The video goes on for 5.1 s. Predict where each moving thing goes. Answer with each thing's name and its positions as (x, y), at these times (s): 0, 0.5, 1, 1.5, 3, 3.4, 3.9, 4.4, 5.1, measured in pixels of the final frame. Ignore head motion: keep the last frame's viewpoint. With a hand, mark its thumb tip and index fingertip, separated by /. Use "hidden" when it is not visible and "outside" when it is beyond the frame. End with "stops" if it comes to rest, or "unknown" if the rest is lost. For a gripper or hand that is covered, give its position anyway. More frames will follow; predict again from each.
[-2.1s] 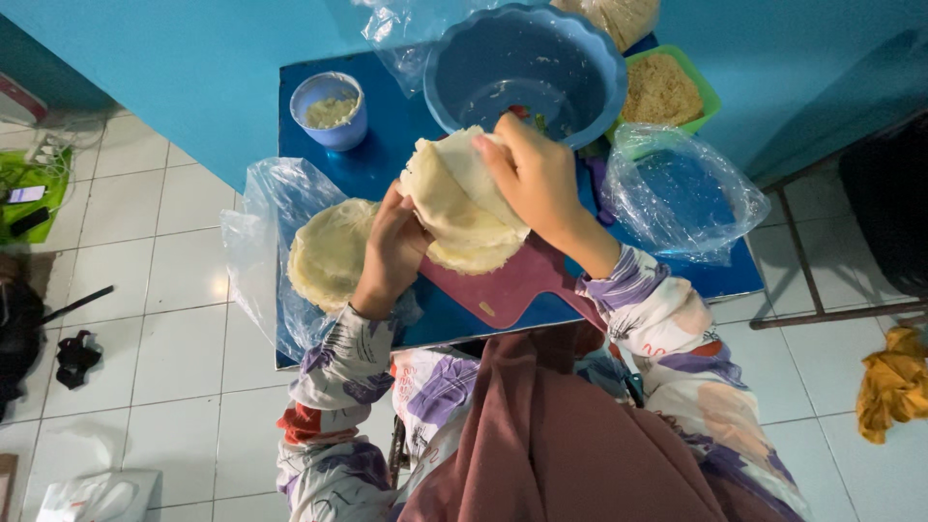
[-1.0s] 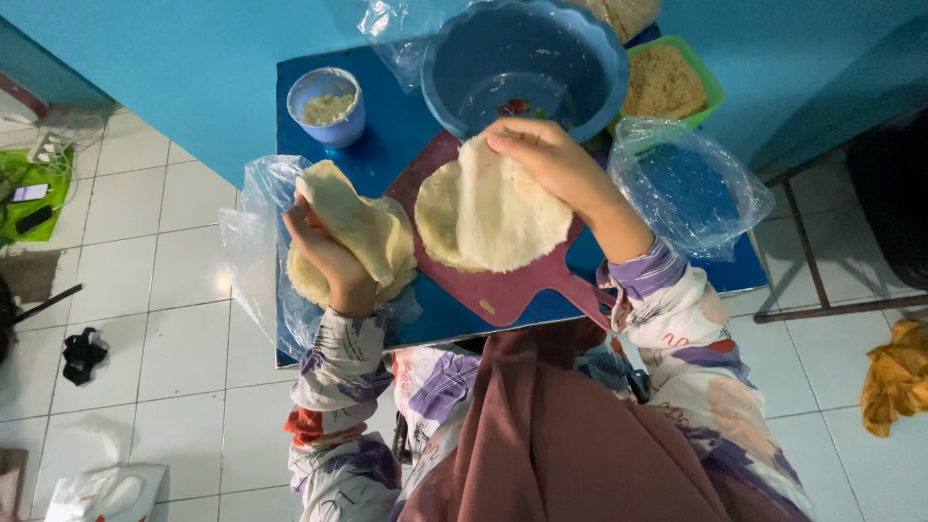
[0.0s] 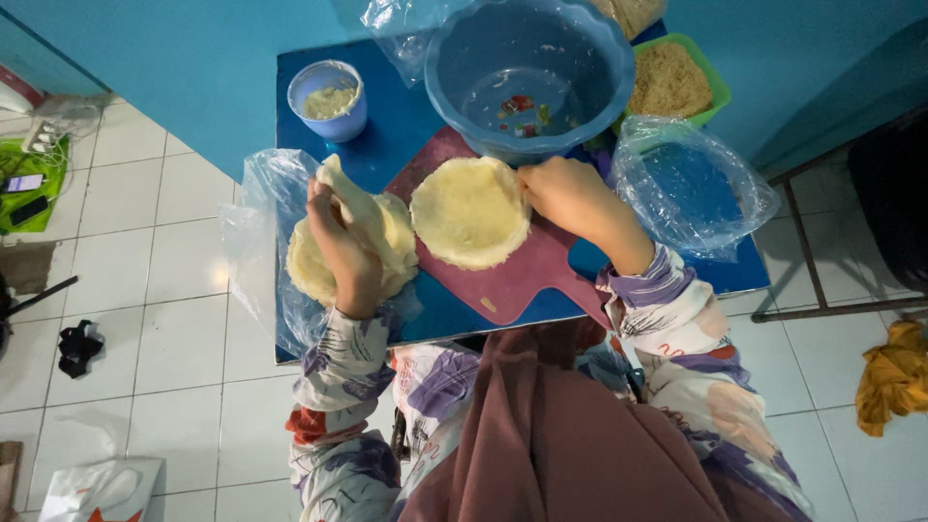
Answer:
thin round pastry wrapper: (362, 216) (386, 206) (386, 205) (384, 206) (384, 207) (386, 208) (399, 185) (406, 183) (432, 192)
left hand: (312, 183)/(330, 173) (344, 179)/(362, 191) (347, 179)/(364, 194) (347, 180)/(364, 196) (345, 182)/(360, 190) (345, 181)/(361, 194) (381, 183)/(386, 171) (388, 186)/(394, 173) (411, 196)/(418, 173)
right hand: (524, 193)/(524, 191) (505, 203)/(524, 195) (508, 190)/(522, 188) (507, 171)/(507, 164) (503, 168)/(507, 160) (509, 169)/(507, 154) (472, 197)/(463, 179) (446, 218)/(445, 198) (458, 173)/(460, 169)

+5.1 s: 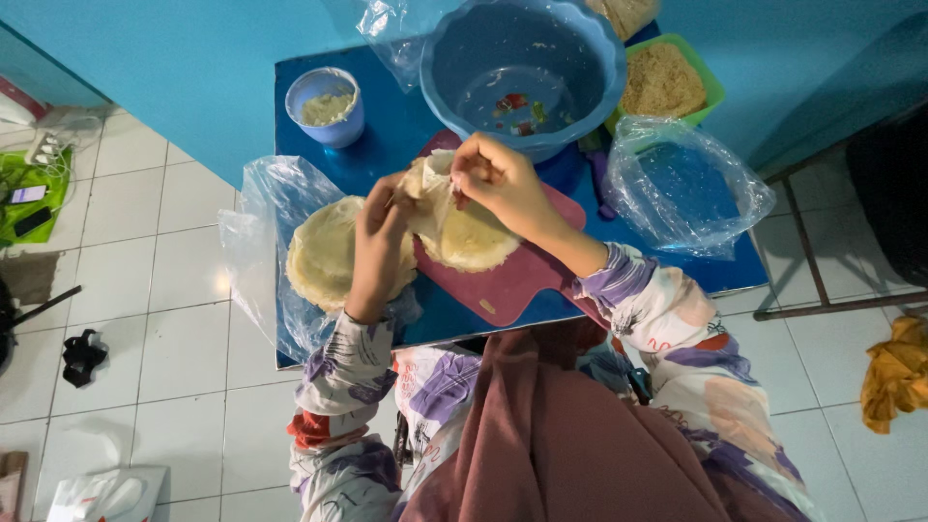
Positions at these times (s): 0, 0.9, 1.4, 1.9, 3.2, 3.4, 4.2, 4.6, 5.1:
thin round pastry wrapper: (431, 196) (426, 192) (431, 193) (447, 205) (408, 193) (372, 190) (403, 239) (470, 230) (471, 210)
thin round pastry wrapper: hidden hidden hidden (446, 168) (484, 152) (487, 141) (573, 154) (554, 237) (565, 211)
left hand: (409, 200)/(416, 177) (390, 205)/(393, 195) (429, 200)/(432, 175) (403, 205)/(426, 172) (357, 181)/(367, 173) (307, 194)/(314, 188) (390, 206)/(383, 169) (460, 210)/(469, 174) (420, 217)/(411, 196)
right hand: (456, 176)/(458, 173) (457, 167)/(456, 174) (451, 192)/(440, 190) (459, 160)/(472, 152) (507, 120)/(519, 120) (526, 104)/(532, 92) (571, 114)/(564, 90) (479, 229)/(474, 233) (512, 193)/(516, 193)

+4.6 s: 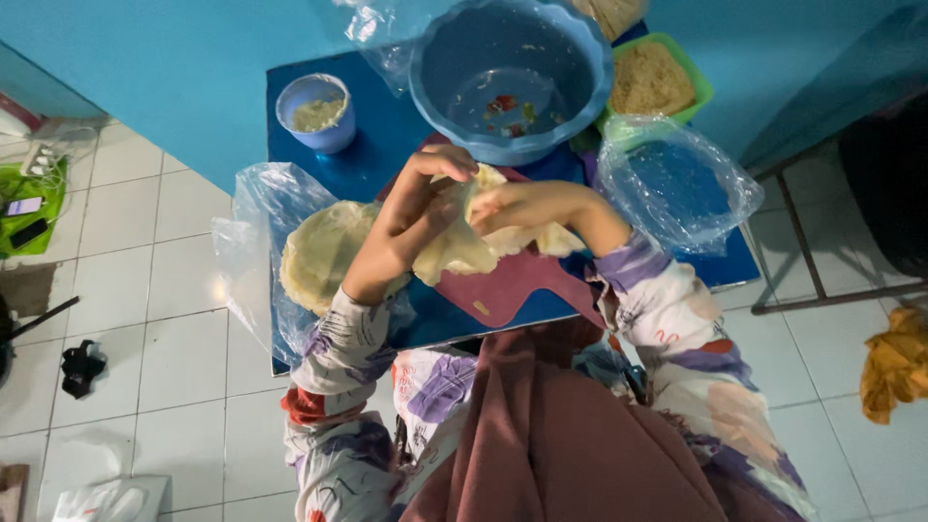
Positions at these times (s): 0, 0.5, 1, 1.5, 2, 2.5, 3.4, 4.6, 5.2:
thin round pastry wrapper: (457, 232) (460, 212) (466, 215) (463, 217) (456, 231) (456, 231) (456, 231) hidden hidden
thin round pastry wrapper: (548, 236) (558, 211) (549, 207) (540, 202) (530, 198) (453, 207) (453, 175) (465, 215) (468, 215)
left hand: (452, 212)/(461, 176) (414, 220)/(405, 199) (425, 193)/(418, 188) (421, 187)/(412, 185) (460, 240)/(480, 243) (449, 212)/(453, 196) (404, 175)/(410, 179) (433, 218)/(443, 190) (435, 221)/(432, 183)
right hand: (473, 230)/(468, 235) (505, 194)/(509, 194) (502, 176)/(504, 175) (502, 170)/(514, 171) (521, 167)/(516, 154) (454, 208)/(444, 193) (494, 178)/(493, 169) (511, 199)/(489, 192) (516, 202)/(491, 171)

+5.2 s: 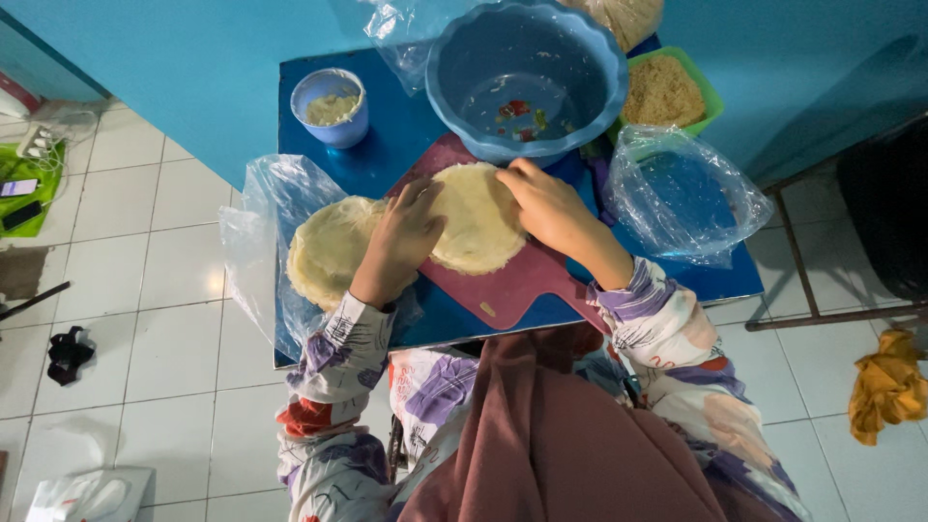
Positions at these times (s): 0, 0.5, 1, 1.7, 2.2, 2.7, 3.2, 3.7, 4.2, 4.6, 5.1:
thin round pastry wrapper: (474, 218) (470, 215) (476, 248) stops
thin round pastry wrapper: hidden hidden hidden hidden (314, 173) (457, 206) (488, 181) stops
left hand: (441, 222)/(440, 184) (434, 218)/(441, 183) (388, 205)/(389, 184) (388, 267)/(379, 249) (266, 158)/(251, 152) (410, 155)/(411, 145) (491, 195)/(473, 174) (465, 183)/(473, 184) (446, 173)/(451, 184) (448, 176)/(453, 179) (380, 154)/(408, 142)
right hand: (522, 206)/(499, 174) (483, 262)/(493, 246) (478, 266)/(488, 253) (471, 261)/(483, 252) (469, 256)/(489, 248) (500, 189)/(466, 163) (506, 164)/(498, 156) (498, 173)/(498, 179) (532, 136)/(525, 140) (484, 185)/(485, 153) (530, 149)/(508, 137)

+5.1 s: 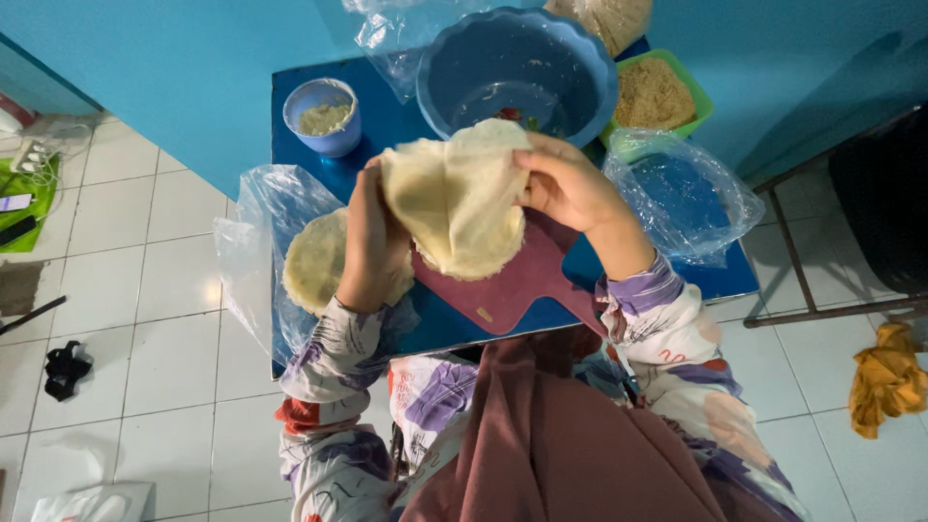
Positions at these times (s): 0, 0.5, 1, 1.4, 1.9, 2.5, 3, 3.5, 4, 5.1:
thin round pastry wrapper: (487, 181) (562, 161) (477, 204) (441, 189) (444, 199) (450, 208) (457, 207) (457, 196) (460, 190) (457, 216)
thin round pastry wrapper: (416, 191) (370, 226) (344, 236) stops
left hand: (374, 162)/(401, 149) (336, 154)/(351, 157) (476, 226)/(482, 197) (428, 184)/(437, 154) (435, 185)/(436, 157) (454, 225)/(448, 160) (441, 206)/(439, 164) (435, 196)/(424, 180) (435, 195)/(430, 183) (438, 236)/(442, 232)
right hand: (523, 154)/(501, 142) (568, 129)/(547, 102) (508, 194)/(484, 169) (511, 162)/(496, 161) (504, 186)/(509, 189) (508, 195)/(478, 174) (503, 181)/(507, 174) (503, 192)/(504, 183) (493, 191)/(492, 181) (508, 226)/(502, 217)

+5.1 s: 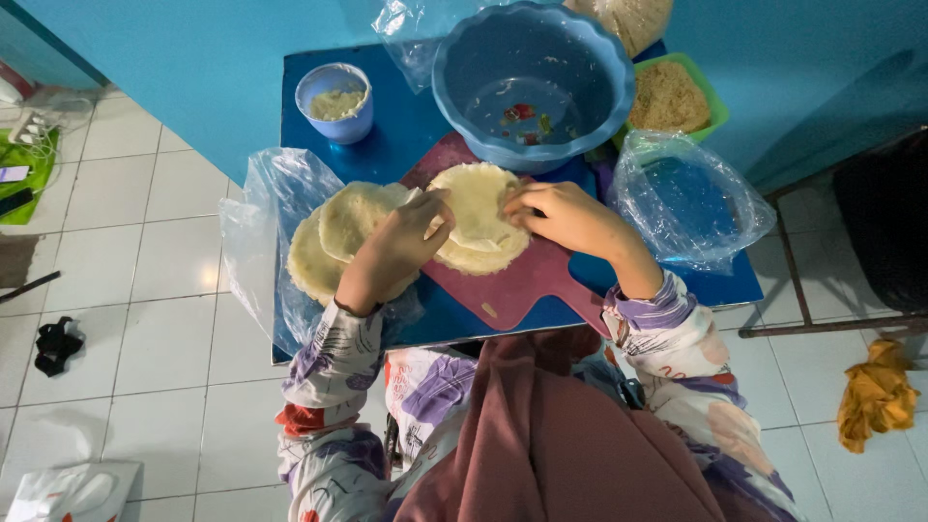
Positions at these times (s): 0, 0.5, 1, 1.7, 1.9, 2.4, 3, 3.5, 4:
thin round pastry wrapper: (476, 207) (474, 209) (473, 209) (473, 229) stops
thin round pastry wrapper: (360, 220) (360, 220) (360, 220) (360, 220) (381, 224) (399, 218) (494, 189) (484, 160) (433, 180)
left hand: (444, 229)/(448, 225) (450, 226)/(448, 218) (441, 227)/(445, 218) (370, 186)/(371, 158) (372, 196)/(349, 189) (383, 182)/(380, 170) (439, 182)/(469, 168) (445, 189)/(454, 167) (458, 201)/(448, 184)
right hand: (513, 224)/(508, 214) (514, 230)/(510, 216) (497, 278)/(470, 272) (474, 245)/(450, 200) (472, 256)/(448, 211) (468, 242)/(447, 194) (525, 158)/(526, 144) (532, 137)/(544, 120) (472, 204)/(475, 175)

